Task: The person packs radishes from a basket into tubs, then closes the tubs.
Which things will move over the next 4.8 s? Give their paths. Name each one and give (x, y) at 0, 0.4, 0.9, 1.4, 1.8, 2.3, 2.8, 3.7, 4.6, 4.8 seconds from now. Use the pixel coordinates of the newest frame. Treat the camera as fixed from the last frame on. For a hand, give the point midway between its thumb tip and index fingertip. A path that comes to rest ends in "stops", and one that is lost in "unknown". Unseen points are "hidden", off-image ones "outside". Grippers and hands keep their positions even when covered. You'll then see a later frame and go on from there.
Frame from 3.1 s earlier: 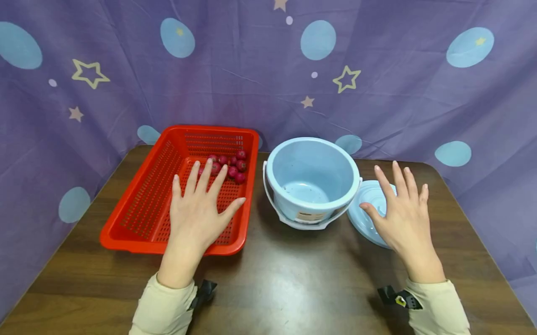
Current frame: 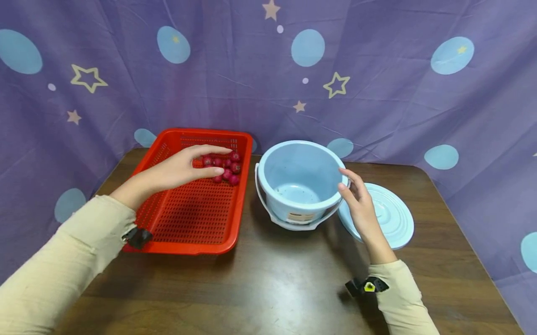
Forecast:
small red radish: hidden (196, 174) (196, 174) (196, 174) (197, 173) (198, 169) (198, 165) (221, 152) (268, 158) (271, 165)
left hand: (221, 161) (211, 154) (201, 160) (192, 169) (193, 175) (195, 171) (194, 166) (217, 154) (263, 160) (266, 168)

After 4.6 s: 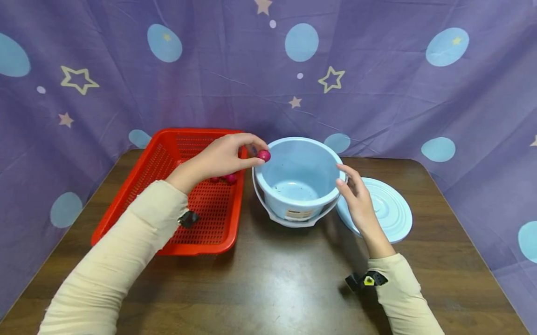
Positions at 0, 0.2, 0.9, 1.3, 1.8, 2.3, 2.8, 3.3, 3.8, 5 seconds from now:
small red radish: (264, 155) (268, 163) (311, 197) stops
small red radish: (215, 179) (215, 179) (215, 179) (215, 179) (215, 179) (215, 179) (214, 175) (215, 173) (222, 169) (242, 153)
left hand: (259, 158) (263, 165) (258, 160) (240, 155) (219, 162) (211, 171) (211, 176) (212, 174) (219, 171) (237, 154)

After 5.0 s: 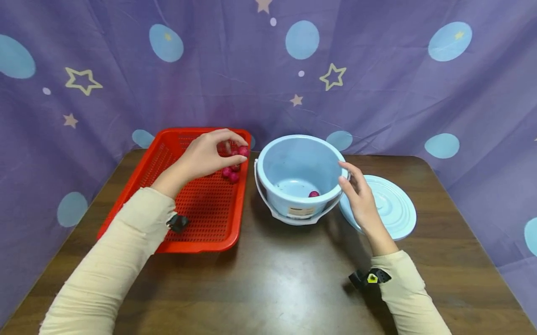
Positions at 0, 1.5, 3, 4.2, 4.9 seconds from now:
small red radish: (243, 152) (279, 171) (298, 179) stops
left hand: (239, 153) (275, 174) (221, 157) (206, 169) (203, 170)

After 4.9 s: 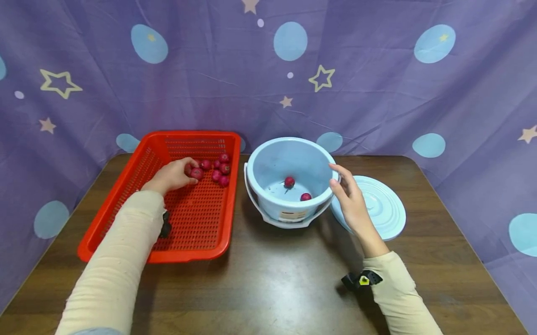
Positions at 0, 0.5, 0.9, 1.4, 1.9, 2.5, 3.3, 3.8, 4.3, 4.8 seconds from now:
large red radish: (196, 173) (194, 167) (198, 157) (217, 154) (236, 151) (259, 166) (286, 197) hidden hidden hidden
left hand: (191, 174) (190, 168) (194, 160) (211, 155) (231, 153) (254, 169) (253, 170) (229, 156) (216, 163) (218, 175)

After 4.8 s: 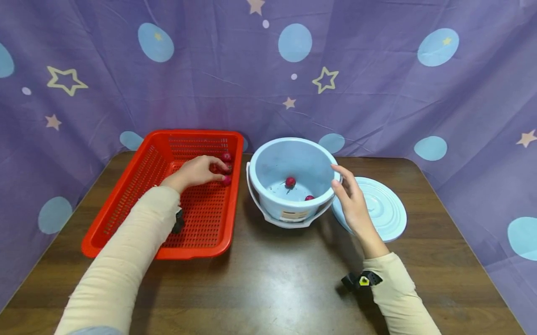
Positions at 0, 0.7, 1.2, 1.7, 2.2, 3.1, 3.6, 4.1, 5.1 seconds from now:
small red radish: (227, 180) (226, 179) (225, 170) (224, 160) (228, 155) (252, 159) (265, 167) (263, 172) hidden
left hand: (221, 174) (222, 180) (221, 170) (221, 161) (225, 155) (249, 158) (262, 168) (261, 174) (238, 158)

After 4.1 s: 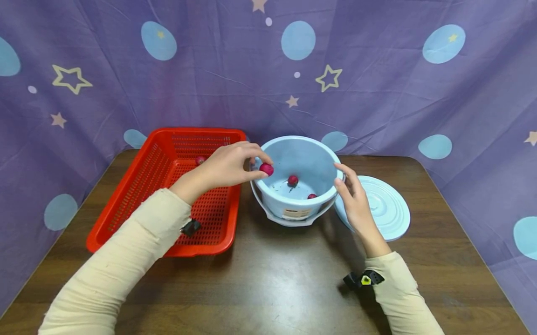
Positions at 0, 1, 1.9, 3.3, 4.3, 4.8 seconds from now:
small red radish: (221, 173) (221, 173) (221, 173) (222, 172) (223, 164) (225, 155)
left hand: (263, 172) (241, 157) (221, 159) (217, 173) (218, 166) (218, 155)

